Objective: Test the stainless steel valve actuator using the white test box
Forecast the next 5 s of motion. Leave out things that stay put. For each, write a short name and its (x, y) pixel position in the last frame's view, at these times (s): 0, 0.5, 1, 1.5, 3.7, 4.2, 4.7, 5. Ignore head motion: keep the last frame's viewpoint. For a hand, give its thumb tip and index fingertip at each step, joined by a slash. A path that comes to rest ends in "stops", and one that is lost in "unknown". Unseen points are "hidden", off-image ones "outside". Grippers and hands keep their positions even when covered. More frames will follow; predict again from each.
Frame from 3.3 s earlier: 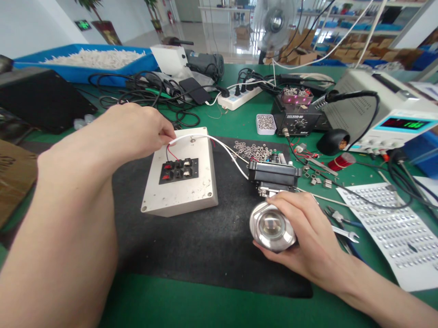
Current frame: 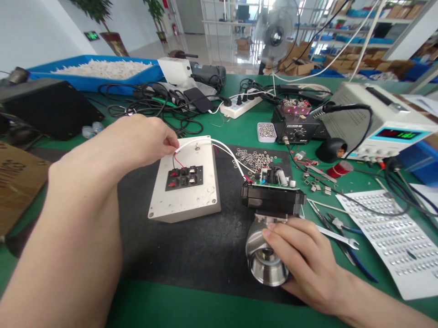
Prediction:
stainless steel valve actuator with circuit board and white cable: (271, 219) (277, 205) stops
right hand: (283, 254)/(264, 236) (266, 245)/(273, 213) stops

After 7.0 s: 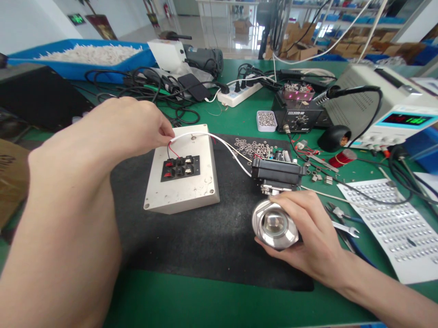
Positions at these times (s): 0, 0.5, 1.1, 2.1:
stainless steel valve actuator with circuit board and white cable: (276, 195) (276, 195) (276, 196) (280, 232)
left hand: (171, 137)/(167, 137) (168, 136)/(168, 136) (178, 129)/(173, 128) (248, 268)/(298, 194)
right hand: (265, 236)/(271, 205) (267, 234)/(273, 203) (268, 236)/(273, 208) (309, 260)/(295, 257)

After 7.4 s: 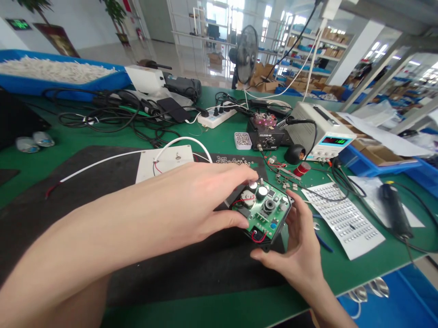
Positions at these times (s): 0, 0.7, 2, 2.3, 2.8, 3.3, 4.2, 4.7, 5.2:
left hand: (244, 216)/(257, 183) (266, 209)/(254, 213) (269, 207)/(257, 214) (269, 207)/(254, 216) (267, 208)/(253, 216) (267, 204)/(252, 215) (261, 199)/(261, 203) (259, 200)/(259, 201) (258, 200)/(256, 202)
right hand: (251, 249)/(288, 194) (248, 254)/(287, 195) (248, 256)/(288, 195) (248, 256)/(288, 194) (248, 256)/(288, 194) (248, 258)/(289, 195) stops

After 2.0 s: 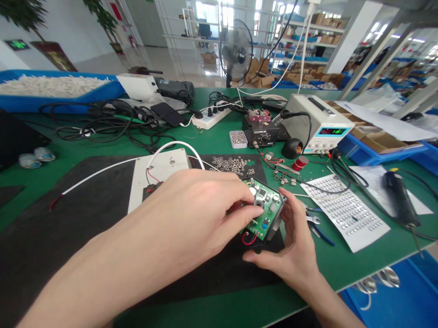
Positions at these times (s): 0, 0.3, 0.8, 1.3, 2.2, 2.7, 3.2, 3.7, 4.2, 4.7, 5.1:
stainless steel valve actuator with circuit board and white cable: (262, 215) (262, 215) (261, 215) (261, 215) (260, 216) (259, 216) (260, 216) (260, 216) (264, 210) (264, 209) (265, 205)
left hand: (257, 206)/(246, 215) (257, 207)/(243, 217) (255, 208)/(242, 216) (254, 204)/(240, 216) (247, 199)/(249, 203) (245, 200)/(246, 201) (245, 200)/(243, 202) (249, 208)/(244, 207) (256, 202)/(250, 200) (254, 200)/(250, 206) (259, 197)/(255, 204)
right hand: (243, 256)/(280, 192) (243, 256)/(281, 191) (243, 257)/(281, 191) (243, 258)/(281, 192) (242, 259)/(280, 191) (243, 260)/(279, 192) (241, 261)/(280, 192) (243, 261)/(281, 193) (239, 239)/(284, 195) (242, 235)/(283, 196) (246, 232)/(287, 194)

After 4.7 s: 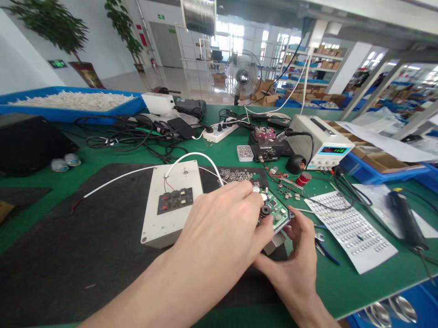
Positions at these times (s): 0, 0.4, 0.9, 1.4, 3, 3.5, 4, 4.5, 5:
stainless steel valve actuator with circuit board and white cable: (271, 220) (272, 217) (274, 216) (277, 216) (274, 210) (278, 208) (269, 205) (266, 204) (270, 205)
left hand: (263, 211)/(259, 216) (268, 208)/(263, 215) (269, 210)/(265, 211) (269, 209)/(268, 212) (213, 193)/(194, 196) (288, 230)/(275, 202) (283, 225)/(262, 177) (276, 222)/(260, 172) (282, 225)/(263, 173)
right hand: (249, 245)/(288, 209) (253, 242)/(292, 207) (257, 238)/(292, 207) (258, 238)/(294, 208) (264, 231)/(299, 203) (283, 231)/(299, 210) (263, 260)/(298, 226) (394, 262)/(400, 260) (389, 239)/(392, 236)

